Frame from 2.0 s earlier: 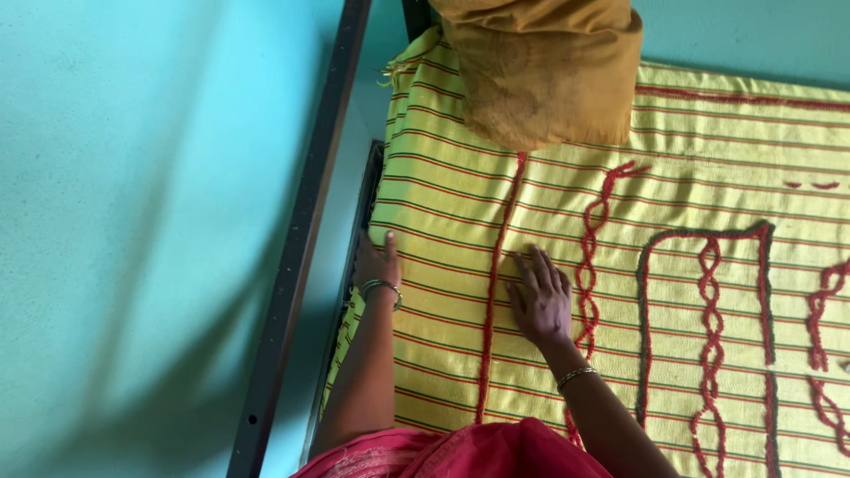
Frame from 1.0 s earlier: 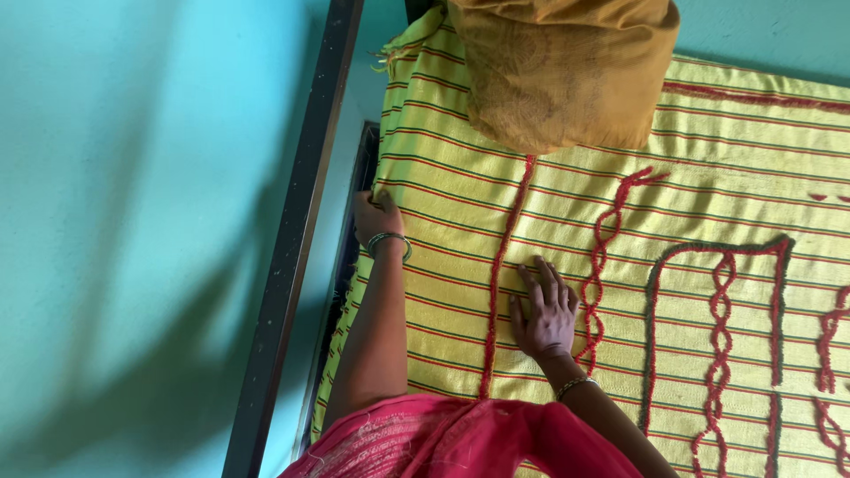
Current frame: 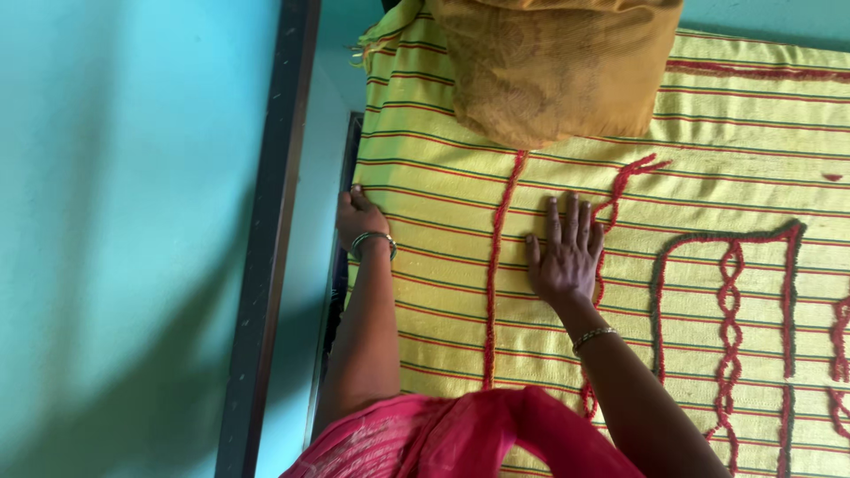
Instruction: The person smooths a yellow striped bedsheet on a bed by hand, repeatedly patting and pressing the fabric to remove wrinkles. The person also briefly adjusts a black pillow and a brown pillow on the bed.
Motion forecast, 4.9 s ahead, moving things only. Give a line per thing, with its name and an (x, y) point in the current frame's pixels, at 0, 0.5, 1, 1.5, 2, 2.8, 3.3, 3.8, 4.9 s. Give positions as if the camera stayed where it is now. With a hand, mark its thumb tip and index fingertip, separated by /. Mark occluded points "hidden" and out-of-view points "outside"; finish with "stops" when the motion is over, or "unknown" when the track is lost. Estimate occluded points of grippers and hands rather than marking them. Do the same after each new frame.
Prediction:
yellow striped bedsheet: (611, 266) (613, 280) (612, 284) (616, 286) (632, 296) (685, 342) (740, 363) (771, 373) (746, 354)
left hand: (356, 187)/(361, 197) (374, 268)/(358, 268) (353, 282)/(354, 291) (359, 320)/(363, 331) (360, 359)/(345, 361) (522, 444)/(525, 423) (532, 432)/(533, 427) (607, 451)/(609, 437) (658, 477)/(670, 451)
right hand: (531, 234)/(557, 196) (541, 287)/(562, 246) (533, 311)/(556, 271) (549, 353)/(571, 312) (549, 370)/(572, 329) (551, 447)/(560, 430) (568, 456)/(570, 446) (643, 477)/(647, 470) outside

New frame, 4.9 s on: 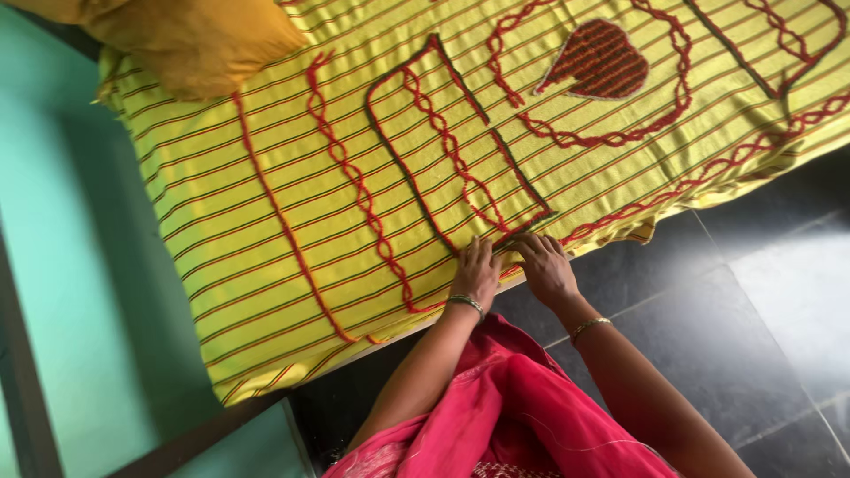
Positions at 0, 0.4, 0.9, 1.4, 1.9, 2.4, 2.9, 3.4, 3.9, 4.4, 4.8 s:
yellow striped bedsheet: (465, 146) (463, 142) (516, 111) (550, 104) (559, 97) (562, 95) (560, 96) (561, 97) (566, 80) (567, 88) (592, 91)
left hand: (496, 279)/(493, 254) (505, 268)/(500, 262) (536, 236)/(534, 227) (560, 240)/(557, 223) (576, 232)/(571, 224) (586, 222)/(585, 217) (611, 208)/(609, 200) (646, 206)/(641, 184) (649, 195)/(641, 185) (672, 208)/(659, 173) (691, 189)/(670, 152)
right hand: (523, 260)/(511, 244) (522, 262)/(521, 257) (556, 235)/(552, 223) (585, 232)/(588, 213) (606, 223)/(607, 221) (640, 208)/(641, 202) (661, 194)/(664, 182) (695, 186)/(677, 173) (693, 178)/(688, 177) (693, 183)/(698, 176) (733, 186)/(732, 160)

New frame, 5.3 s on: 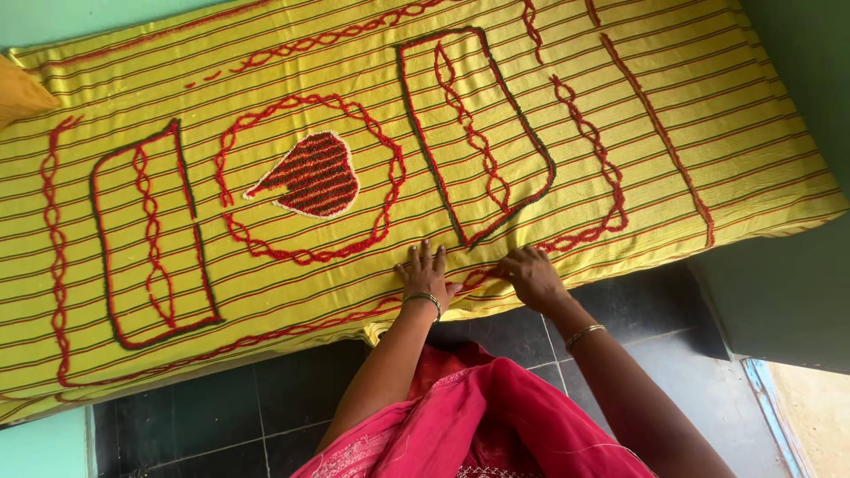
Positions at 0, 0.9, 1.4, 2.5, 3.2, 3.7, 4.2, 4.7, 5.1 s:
yellow striped bedsheet: (352, 179) (363, 177) (364, 177) (415, 127) (443, 113) (456, 134) (466, 136) (469, 134) (475, 136)
left hand: (459, 286)/(441, 246) (455, 299)/(437, 245) (483, 288)/(491, 244) (561, 236)/(561, 194) (599, 227)/(598, 181) (634, 233)/(613, 188) (624, 248)/(610, 189) (628, 242)/(609, 188) (656, 230)/(658, 183)
right hand: (498, 279)/(493, 273) (533, 274)/(540, 256) (589, 254)/(574, 239) (613, 227)/(603, 216) (641, 220)/(632, 213) (688, 221)/(672, 205) (699, 224)/(701, 222) (733, 217)/(736, 215) (762, 208)/(752, 190)

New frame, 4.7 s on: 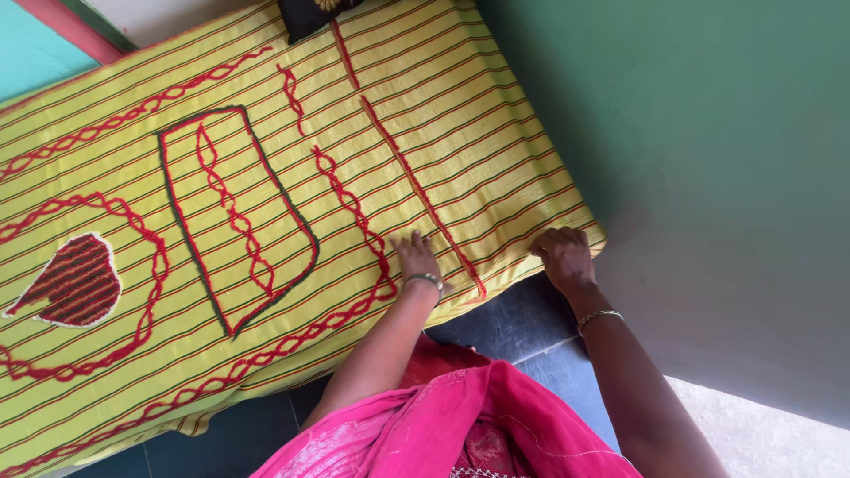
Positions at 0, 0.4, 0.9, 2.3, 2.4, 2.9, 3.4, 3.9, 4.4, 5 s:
yellow striped bedsheet: (259, 212) (266, 213) (282, 211) (207, 245) (208, 241) (204, 248) (191, 258) (182, 268) (170, 267) (163, 270)
left hand: (453, 286)/(429, 233) (476, 270)/(473, 223) (475, 273)/(473, 224) (391, 358)/(389, 318) (390, 352)/(385, 318) (390, 362)/(377, 317) (353, 380)/(331, 337) (316, 349)/(310, 328) (318, 353)/(315, 327) (328, 337)/(301, 308)
right hand: (533, 252)/(534, 250) (558, 238)/(545, 223) (553, 234)/(553, 228) (444, 314)/(426, 291) (437, 316)/(420, 298) (432, 318)/(416, 296) (397, 338)/(373, 316) (379, 335)/(341, 311) (392, 335)/(353, 306) (338, 345)/(324, 316)

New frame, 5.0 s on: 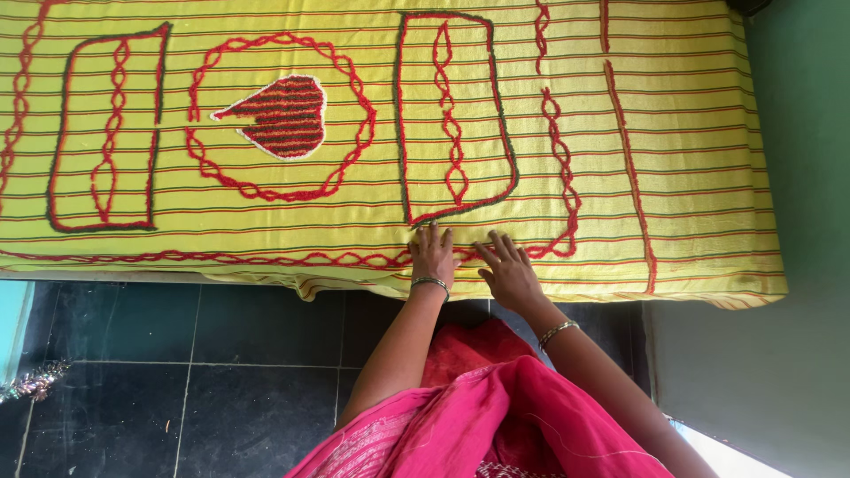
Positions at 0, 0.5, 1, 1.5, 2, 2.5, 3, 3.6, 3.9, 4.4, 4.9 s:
yellow striped bedsheet: (365, 139) (364, 137) (376, 136) (379, 142) (360, 141) (368, 130) (374, 134) (411, 126) (432, 126) (459, 117) (472, 125)
left hand: (460, 261)/(448, 226) (449, 255)/(443, 229) (444, 249)/(442, 215) (443, 248)/(442, 217) (444, 243)/(444, 213) (467, 271)/(453, 208) (464, 279)/(449, 210) (525, 240)/(523, 186) (529, 261)/(520, 187) (577, 245)/(569, 171) (589, 245)/(570, 167)
right hand: (479, 269)/(476, 239) (546, 251)/(561, 224) (532, 229)/(549, 190) (511, 227)/(526, 194) (564, 216)/(590, 191) (528, 249)/(546, 218) (466, 256)/(476, 220) (531, 234)/(541, 203) (622, 237)/(657, 210) (584, 226)/(598, 193) (608, 212)/(632, 192)

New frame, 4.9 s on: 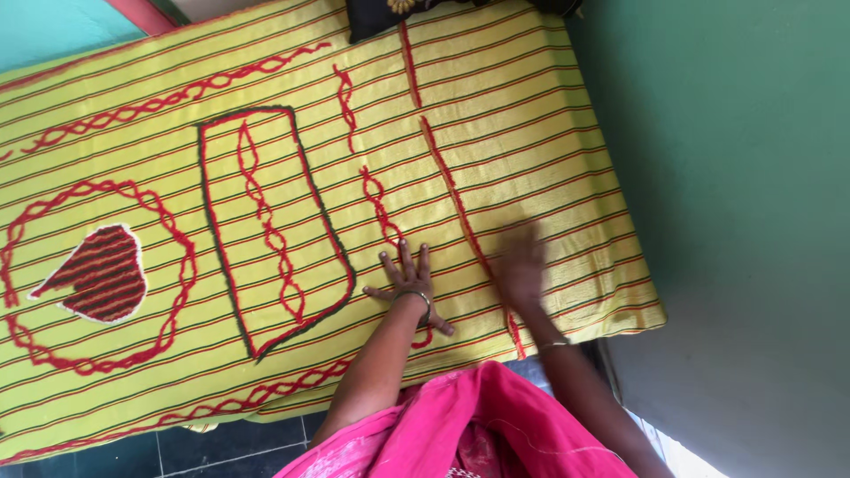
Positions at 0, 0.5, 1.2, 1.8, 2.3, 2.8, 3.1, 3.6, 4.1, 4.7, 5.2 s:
yellow striped bedsheet: (305, 226) (303, 219) (292, 229) (250, 245) (199, 277) (173, 287) (158, 277) (151, 273) (154, 268) (113, 285) (101, 281)
left hand: (454, 334)/(423, 244) (453, 336)/(421, 243) (447, 334)/(414, 244) (436, 354)/(419, 303) (356, 400)/(334, 350) (274, 400)/(225, 374) (337, 374)/(296, 332) (323, 376)/(293, 324) (281, 373)/(258, 327) (117, 415)/(74, 390) (143, 393)/(119, 361)
right hand: (491, 263)/(511, 235) (534, 215)/(561, 189) (519, 243)/(548, 213) (465, 316)/(495, 288) (369, 354)/(394, 319) (310, 381)/(321, 340) (372, 333)/(398, 296) (284, 315)/(282, 276) (284, 305)/(288, 264) (151, 397)/(150, 354) (180, 343)/(193, 304)

